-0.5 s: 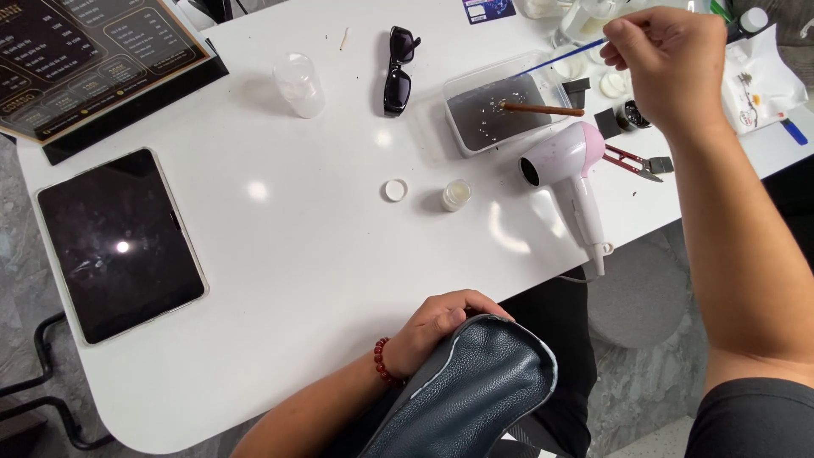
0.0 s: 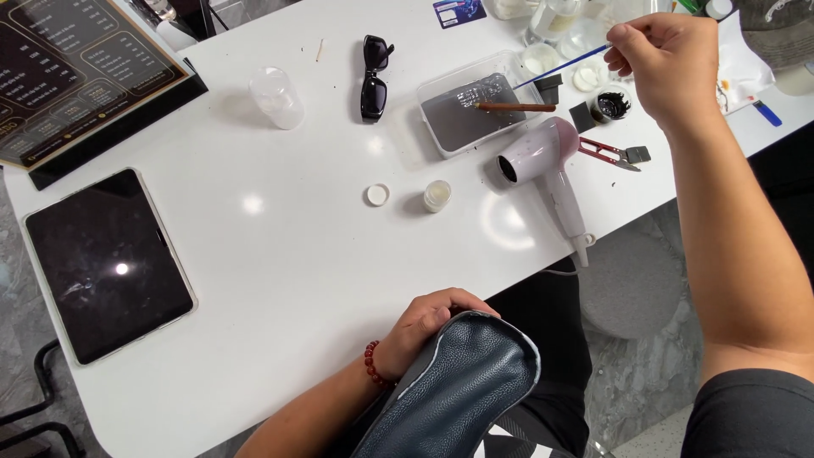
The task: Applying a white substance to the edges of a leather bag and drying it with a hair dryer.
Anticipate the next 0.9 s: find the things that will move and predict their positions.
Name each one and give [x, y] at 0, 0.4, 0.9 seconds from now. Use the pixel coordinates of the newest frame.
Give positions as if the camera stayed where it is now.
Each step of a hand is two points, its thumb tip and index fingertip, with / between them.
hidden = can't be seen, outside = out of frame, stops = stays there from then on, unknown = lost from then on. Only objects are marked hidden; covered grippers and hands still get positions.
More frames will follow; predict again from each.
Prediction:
thin blue paintbrush: [566, 64] [577, 67] [706, 29]
right hand: [620, 31]/[615, 41] [631, 35]/[622, 43] [776, 11]/[752, 28]

